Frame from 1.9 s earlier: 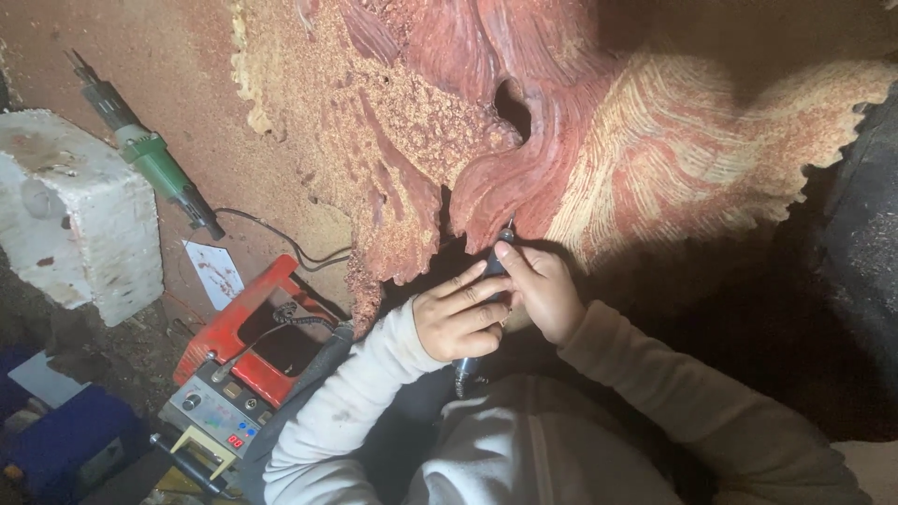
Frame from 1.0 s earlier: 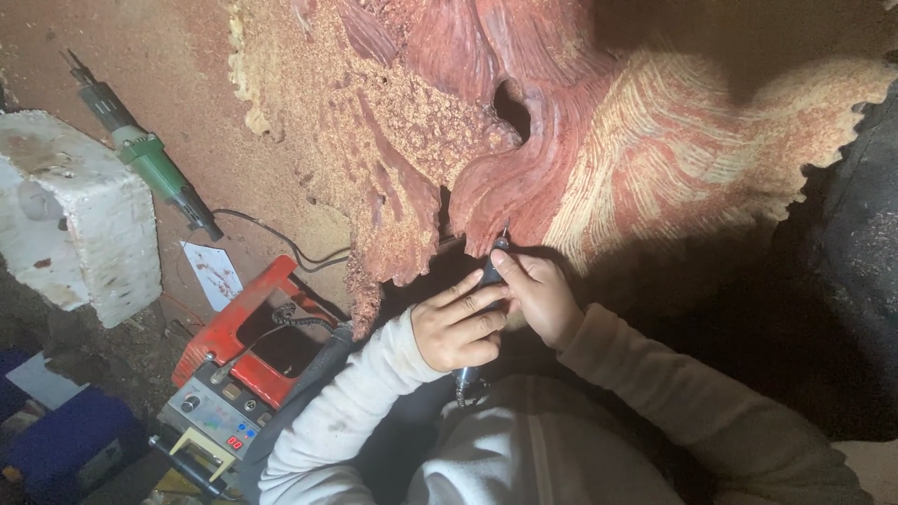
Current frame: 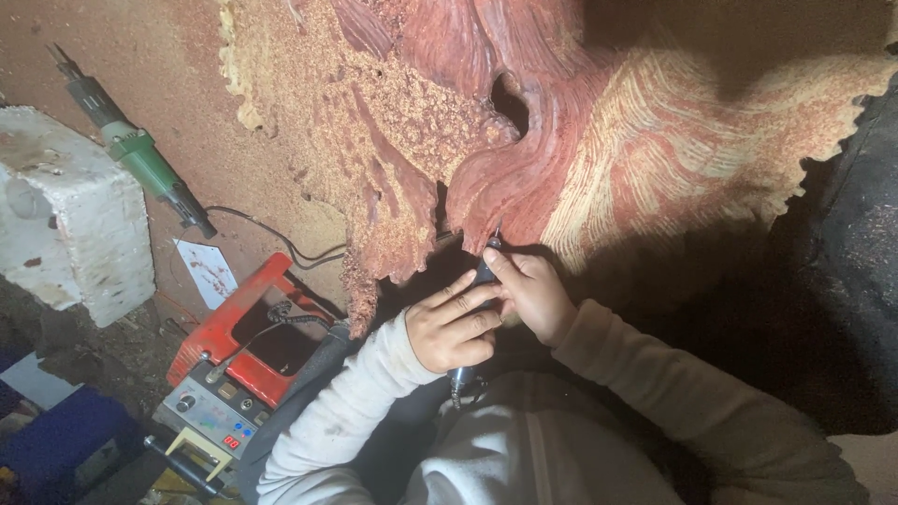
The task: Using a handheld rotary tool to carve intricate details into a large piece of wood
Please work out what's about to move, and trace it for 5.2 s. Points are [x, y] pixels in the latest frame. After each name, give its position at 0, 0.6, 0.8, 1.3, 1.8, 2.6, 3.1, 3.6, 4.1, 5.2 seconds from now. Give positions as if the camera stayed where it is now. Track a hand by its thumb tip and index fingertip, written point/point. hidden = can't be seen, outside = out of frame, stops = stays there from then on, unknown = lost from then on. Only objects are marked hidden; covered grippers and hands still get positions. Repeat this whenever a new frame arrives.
black handheld rotary carving tool: [474, 316] [471, 318] [471, 324] [470, 322] [470, 320] [468, 324] [466, 329] [461, 339] [459, 348] [449, 343]
left hand: [504, 330]/[487, 335] [497, 330]/[482, 337] [499, 340]/[482, 346] [498, 338]/[483, 346] [499, 336]/[482, 342] [496, 333]/[479, 348] [496, 339]/[481, 353] [496, 344]/[483, 361] [495, 355]/[479, 372] [479, 352]/[465, 365]
right hand: [493, 255]/[484, 276] [489, 256]/[484, 286] [485, 260]/[483, 291] [485, 262]/[486, 297] [485, 261]/[486, 298] [481, 262]/[486, 300] [483, 269]/[482, 299] [484, 276]/[480, 300] [480, 285]/[475, 305] [467, 276]/[461, 300]

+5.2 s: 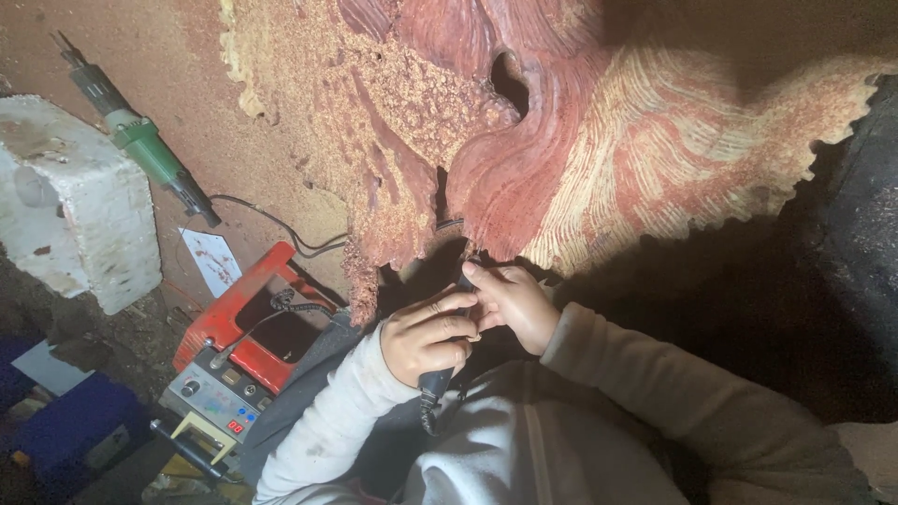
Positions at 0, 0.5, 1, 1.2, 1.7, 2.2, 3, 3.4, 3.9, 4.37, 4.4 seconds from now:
black handheld rotary carving tool: [449, 330] [448, 337] [450, 339] [464, 331] [482, 299] [477, 310] [500, 278] [500, 283] [497, 280] [496, 288] [496, 288]
left hand: [478, 337]/[464, 351] [475, 348]/[466, 359] [479, 347]/[468, 363] [487, 348]/[474, 356] [511, 305]/[495, 325] [510, 309]/[497, 323] [527, 295]/[511, 305] [528, 301]/[510, 308] stops
right hand: [467, 263]/[462, 287] [466, 271]/[462, 295] [465, 274]/[462, 294] [486, 274]/[478, 292] [497, 236]/[498, 271] [493, 239]/[490, 266] [518, 220]/[510, 247] [516, 224]/[509, 253] [514, 223]/[511, 256] [510, 226]/[502, 253] [509, 226]/[502, 252]

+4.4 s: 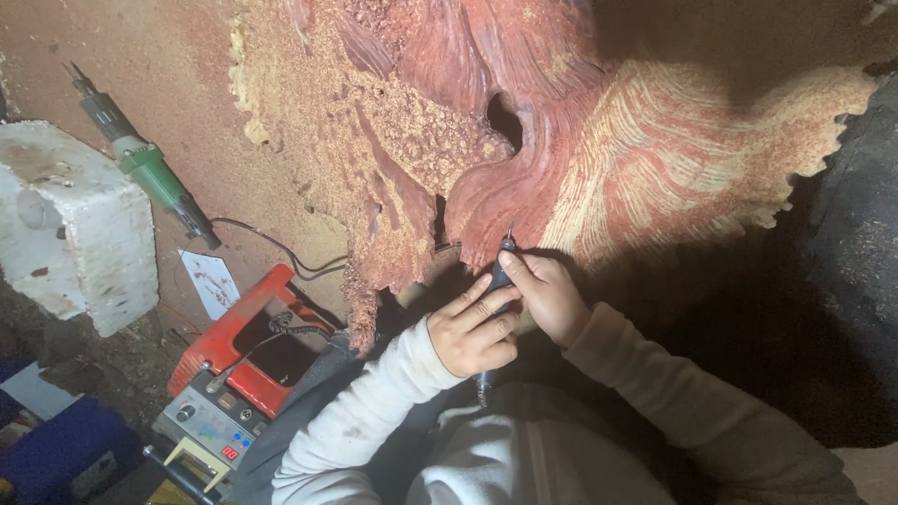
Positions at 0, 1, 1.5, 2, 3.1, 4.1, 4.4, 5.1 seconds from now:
black handheld rotary carving tool: [494, 316] [494, 327] [494, 334] [500, 342] [497, 350] [469, 336] [465, 304] [507, 248]
left hand: [521, 331]/[504, 339] [520, 334]/[507, 347] [524, 339]/[515, 351] [532, 338]/[524, 355] [520, 358]/[514, 364] [494, 339]/[497, 339] [496, 300]/[499, 289] [541, 227]/[548, 227]
right hand: [507, 257]/[499, 281] [500, 263]/[501, 299] [495, 268]/[501, 300] [493, 272]/[503, 302] [501, 284]/[500, 310] [483, 274]/[481, 287] [478, 227]/[466, 234] [528, 163]/[503, 185]

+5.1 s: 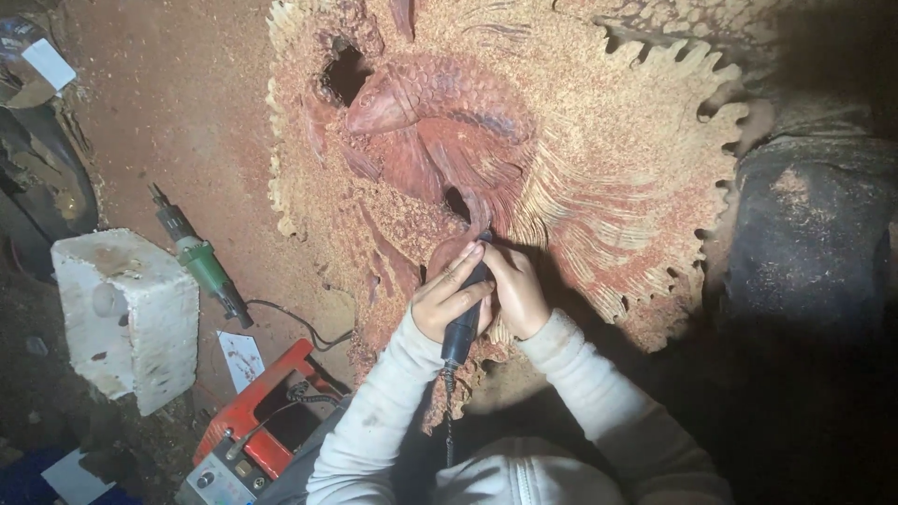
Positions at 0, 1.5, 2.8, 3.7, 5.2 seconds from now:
black handheld rotary carving tool: [466, 306] [464, 285] [471, 287] [478, 294] [444, 303]
left hand: [487, 289]/[494, 289] [482, 259]/[486, 261] [491, 257]/[492, 260] [497, 266]/[498, 267] [467, 285]/[470, 291]
right hand: [480, 241]/[464, 258] [471, 207]/[454, 235] [478, 215]/[461, 243] [485, 220]/[469, 248] [466, 225]/[449, 258]

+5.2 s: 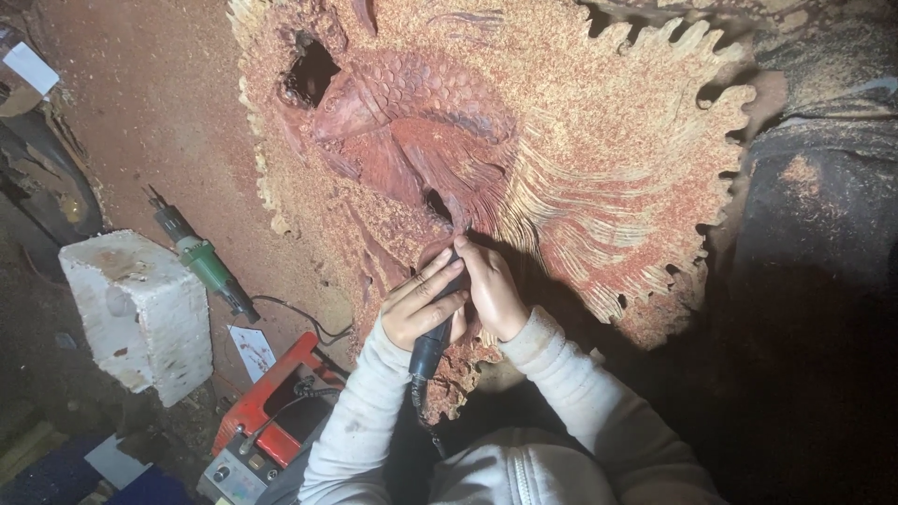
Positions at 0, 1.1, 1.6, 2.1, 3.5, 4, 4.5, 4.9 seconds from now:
black handheld rotary carving tool: [438, 317] [435, 323] [428, 327] [424, 331] [419, 333] stops
left hand: [461, 297]/[465, 302] [459, 303]/[467, 309] [454, 306]/[461, 313] [452, 313]/[458, 318] [441, 326]/[447, 330] [436, 330]/[442, 333] stops
right hand: [457, 234]/[441, 269] [466, 247]/[448, 278] [466, 255]/[447, 280] [467, 258]/[448, 281] [471, 269]/[457, 289] [470, 274]/[454, 292] stops

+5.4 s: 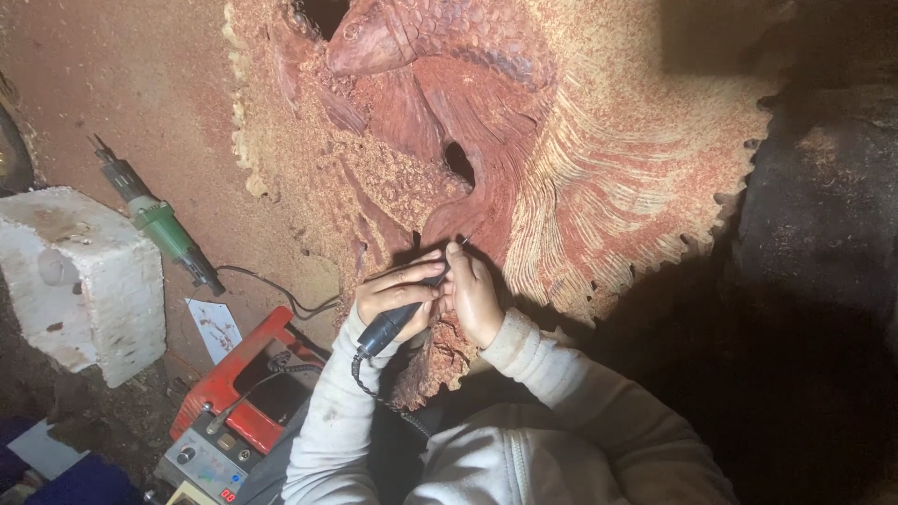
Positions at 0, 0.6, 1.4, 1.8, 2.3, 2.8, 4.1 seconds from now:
black handheld rotary carving tool: [404, 303] [401, 304] [415, 279] [407, 281] stops
left hand: [430, 300]/[437, 299] [427, 301]/[432, 300] [453, 266]/[453, 252] [447, 262]/[449, 251] [451, 265]/[451, 255] [450, 269]/[451, 260] [448, 241]/[453, 232]
right hand: [459, 247]/[436, 263] [455, 246]/[432, 266] [455, 227]/[453, 236] [455, 224]/[443, 233] [461, 224]/[444, 235] [457, 230]/[442, 239] [396, 265]/[396, 271]

